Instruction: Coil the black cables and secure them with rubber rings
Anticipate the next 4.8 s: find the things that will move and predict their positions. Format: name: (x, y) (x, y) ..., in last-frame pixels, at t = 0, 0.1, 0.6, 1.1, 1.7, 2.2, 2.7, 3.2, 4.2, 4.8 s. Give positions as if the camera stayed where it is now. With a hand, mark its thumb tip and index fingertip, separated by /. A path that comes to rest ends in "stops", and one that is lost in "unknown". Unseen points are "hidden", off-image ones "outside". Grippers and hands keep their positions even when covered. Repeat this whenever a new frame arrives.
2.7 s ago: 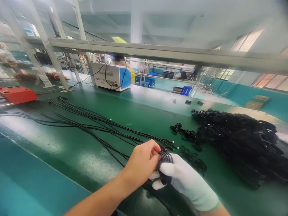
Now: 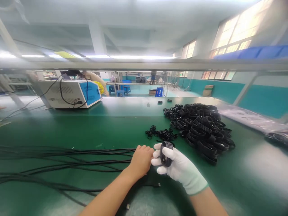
black cable: (166, 154) (166, 152) (155, 165) (152, 172) (142, 178) (149, 182) (147, 176) (138, 177) (136, 175) (135, 176)
black rubber ring: hidden (149, 152) (144, 169) (145, 193) (146, 193) (138, 183) (134, 170) hidden hidden hidden
left hand: (154, 156)/(154, 161) (149, 154)/(149, 159) (138, 164)/(138, 174) (131, 200)/(140, 194) (141, 205)/(141, 179) (133, 188)/(132, 183) (132, 164)/(132, 161) (131, 169)/(142, 162) (128, 168)/(138, 163) (132, 180)/(135, 184)
right hand: (163, 148)/(158, 147) (159, 149)/(158, 146) (157, 170)/(146, 164) (150, 199)/(142, 177) (136, 187)/(136, 160) (154, 201)/(144, 176) (141, 192)/(136, 171) (139, 182)/(131, 166) (135, 186)/(129, 171) (132, 189)/(130, 172)

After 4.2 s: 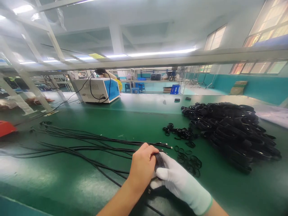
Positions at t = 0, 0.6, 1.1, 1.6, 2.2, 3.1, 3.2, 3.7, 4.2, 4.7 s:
black cable: (158, 163) (158, 164) (162, 168) (160, 160) (242, 127) (285, 173) stops
black cable: hidden hidden hidden hidden hidden hidden hidden (111, 177) (93, 167) (143, 183)
black rubber ring: hidden hidden (161, 166) (159, 160) hidden hidden hidden hidden hidden hidden
left hand: (150, 157)/(159, 153) (154, 167)/(157, 171) (153, 162)/(159, 152) (149, 151)/(152, 147) unknown
right hand: (160, 172)/(152, 159) (157, 173)/(153, 160) (166, 163)/(151, 168) (157, 169)/(156, 154) (235, 128)/(244, 122) outside (272, 134)/(278, 126) (151, 170)/(150, 162) (154, 170)/(153, 163) (180, 140)/(176, 136)

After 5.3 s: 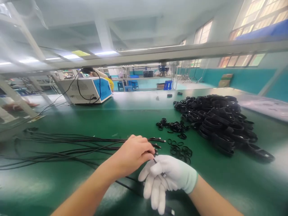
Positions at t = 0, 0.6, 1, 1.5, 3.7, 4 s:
black cable: (154, 160) (153, 159) (150, 169) (160, 165) (146, 196) (148, 183)
left hand: (151, 152)/(153, 157) (139, 168)/(142, 172) (144, 161)/(142, 165) unknown
right hand: (153, 169)/(141, 181) (174, 131)/(168, 131) (153, 162)/(139, 168) (161, 148)/(150, 147) (145, 195)/(138, 196) (147, 179)/(139, 177)

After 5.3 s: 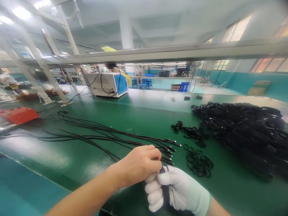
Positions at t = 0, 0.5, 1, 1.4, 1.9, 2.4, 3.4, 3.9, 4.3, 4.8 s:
black cable: (165, 187) (166, 182) (169, 178) (172, 186) (170, 205) (167, 187) (166, 171) (165, 181) (172, 167) (177, 154)
black rubber ring: hidden hidden hidden hidden hidden hidden hidden hidden (195, 148) (167, 154)
left hand: (157, 163)/(155, 170) (158, 165)/(163, 167) (161, 174)/(164, 172) (161, 178)/(171, 175) (162, 185)/(178, 187) (157, 171)/(170, 176) (164, 163)/(163, 163) (169, 148)/(169, 150) (192, 148)/(193, 150) (167, 161)/(165, 163)
right hand: (161, 178)/(151, 181) (163, 179)/(152, 185) (169, 197)/(164, 210) (170, 199)/(158, 198) (174, 214)/(158, 205) (160, 215)/(150, 163) (160, 182)/(156, 182) (167, 202)/(155, 190) unknown

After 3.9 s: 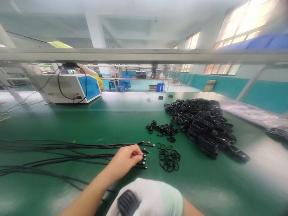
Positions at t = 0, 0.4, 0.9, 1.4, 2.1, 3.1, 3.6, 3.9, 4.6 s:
black cable: (128, 203) (138, 180) (146, 161) (137, 189) (134, 180) (137, 187) (135, 171) (128, 182) (131, 177)
black rubber ring: hidden (165, 149) (136, 165) (125, 202) (135, 197) (133, 184) (132, 181) (132, 180) (131, 176)
left hand: (139, 156)/(140, 159) (162, 149)/(163, 151) (136, 172)/(134, 176) (116, 211)/(119, 207) (131, 208)/(138, 171) (132, 177)/(129, 177) (127, 173)/(131, 165) (121, 168)/(134, 157) (123, 167)/(129, 159)

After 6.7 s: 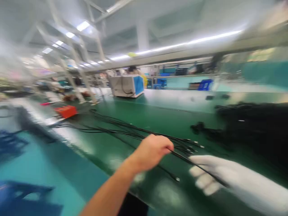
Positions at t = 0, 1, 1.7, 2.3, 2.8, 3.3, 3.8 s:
black cable: (180, 156) (194, 169) (210, 161) (197, 172) (194, 168) (198, 164) (190, 178)
left hand: (168, 152)/(171, 155) (183, 170)/(183, 174) unknown
right hand: (197, 173)/(186, 167) (201, 140)/(190, 138) (208, 146)/(195, 144) (206, 170)/(191, 167) (190, 159)/(180, 157) (204, 151)/(195, 152) (186, 174)/(176, 172)

